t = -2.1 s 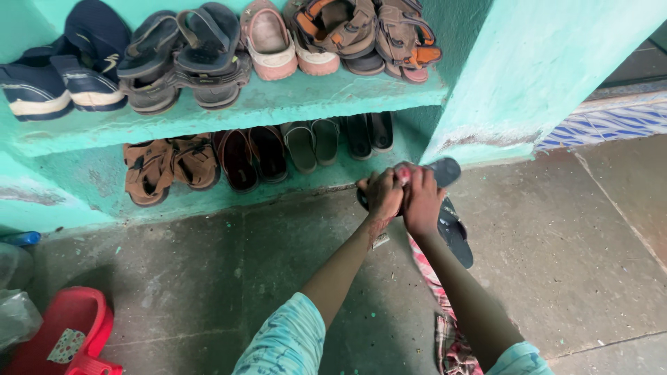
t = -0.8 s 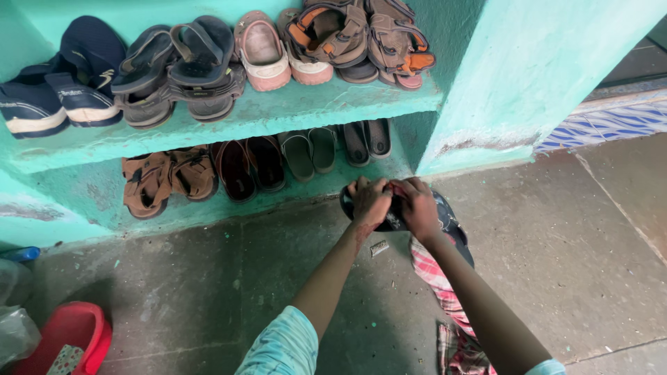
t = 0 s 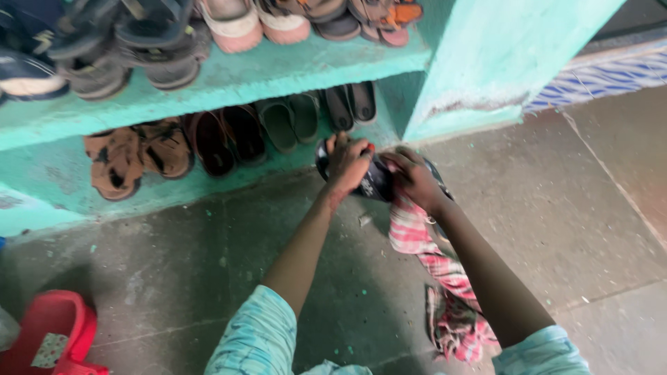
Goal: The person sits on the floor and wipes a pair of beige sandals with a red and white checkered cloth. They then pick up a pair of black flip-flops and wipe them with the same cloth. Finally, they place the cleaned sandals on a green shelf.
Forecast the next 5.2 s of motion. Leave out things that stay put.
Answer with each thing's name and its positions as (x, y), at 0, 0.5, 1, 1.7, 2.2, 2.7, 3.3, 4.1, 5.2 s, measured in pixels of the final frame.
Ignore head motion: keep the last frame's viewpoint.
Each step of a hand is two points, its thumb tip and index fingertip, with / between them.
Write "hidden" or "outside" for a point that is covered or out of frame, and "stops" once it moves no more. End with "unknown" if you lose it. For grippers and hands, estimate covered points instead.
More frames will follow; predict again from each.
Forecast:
black flip-flop with white flower: (370, 175) (374, 151) (364, 167) (345, 154) (334, 156) (339, 157) (344, 160) (372, 152) (351, 146)
red and white checkered cloth: (436, 260) (435, 257) (425, 259) (447, 291) (421, 243) (417, 239) (408, 227) (423, 247) (416, 250)
left hand: (373, 148)/(368, 148) (348, 117)/(327, 97) (325, 113)/(363, 114) (325, 111)/(342, 121) (301, 113)/(305, 106) (300, 111)/(301, 112) (312, 103)/(317, 115) (347, 80)/(367, 88) (327, 82)/(345, 84)
right hand: (393, 173)/(385, 157) (407, 155)/(411, 150) (391, 163)/(387, 169) (349, 195)/(339, 172) (425, 161)/(429, 164) (413, 223)/(416, 218) (424, 142)/(418, 144) (370, 175)/(368, 155) (392, 215)/(373, 198)

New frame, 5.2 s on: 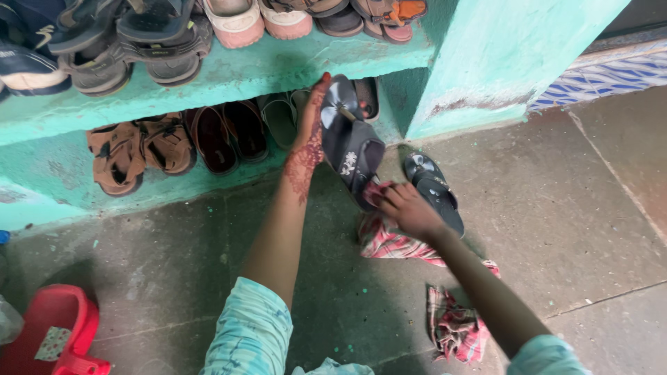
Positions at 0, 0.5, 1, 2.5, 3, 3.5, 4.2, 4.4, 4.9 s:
black flip-flop with white flower: (351, 144) (379, 166) (354, 122) (345, 129) (373, 107) (381, 119) (335, 168) stops
black flip-flop with white flower: (435, 192) (435, 192) (435, 192) (435, 192) (435, 192) (435, 192) (435, 192) (435, 192) (515, 163)
red and white checkered cloth: (417, 250) (435, 228) (431, 237) (403, 229) (415, 229) (425, 235) (461, 254) (480, 266) (482, 269)
left hand: (327, 79)/(346, 81) (362, 92)/(373, 107) (298, 48)/(339, 62) (284, 66)/(312, 73) (292, 65)/(311, 72) (321, 96)/(322, 97) (372, 184)/(361, 180) (405, 188)/(399, 183) (423, 179)/(423, 183)
right hand: (393, 214)/(374, 197) (403, 148)/(388, 131) (436, 155)/(433, 145) (390, 206)/(392, 178) (393, 178)/(400, 154) (416, 168)/(417, 156) (492, 210)/(487, 199) (550, 208)/(555, 197) (541, 220)/(537, 221)

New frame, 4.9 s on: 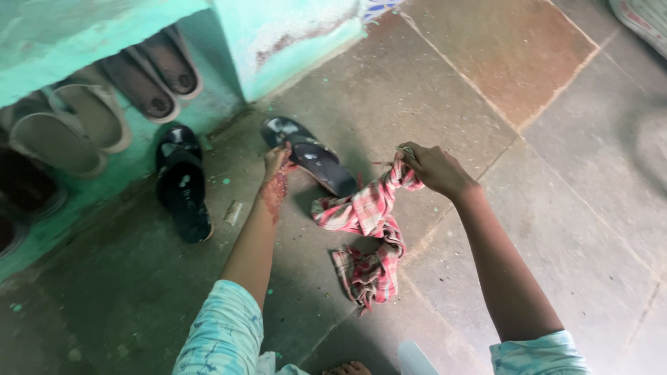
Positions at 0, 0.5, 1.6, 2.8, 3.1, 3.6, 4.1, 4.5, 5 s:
black flip-flop with white flower: (311, 157) (181, 229) outside (81, 294) (97, 285) (97, 285) (157, 200) (142, 146) (187, 161)
red and white checkered cloth: (371, 219) (355, 224) (314, 227) (323, 206) (292, 242) (353, 213) (335, 212) (319, 181) (335, 185)
left hand: (290, 141)/(293, 145) (242, 120)/(269, 122) (226, 119)/(231, 118) (221, 151)/(230, 138) (252, 153)/(272, 138) (239, 160)/(245, 161) (261, 181)/(250, 167) (250, 166)/(250, 158) (255, 178)/(245, 155)
right hand: (401, 154)/(400, 153) (253, 173)/(242, 132) (269, 164)/(273, 139) (410, 173)/(408, 166) (343, 201)/(326, 155) (379, 121)/(371, 133) (291, 197)/(286, 186) (259, 204)/(256, 176) (300, 210)/(296, 185)

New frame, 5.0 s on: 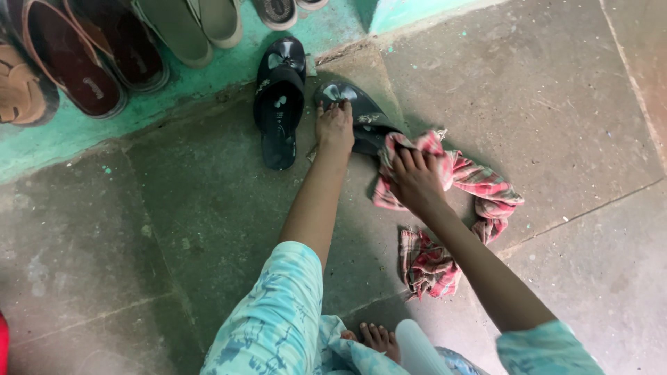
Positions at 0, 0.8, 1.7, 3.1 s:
black flip-flop with white flower: (365, 123) (368, 131) (360, 166) (382, 249)
red and white checkered cloth: (464, 182) (463, 203) (487, 197) (482, 184)
left hand: (346, 128)/(344, 100) (347, 124)/(355, 111) (344, 173)/(343, 167) (347, 180)/(347, 166)
right hand: (390, 183)/(397, 156) (414, 199)/(404, 168) (385, 170)/(375, 151) (405, 149)/(398, 115)

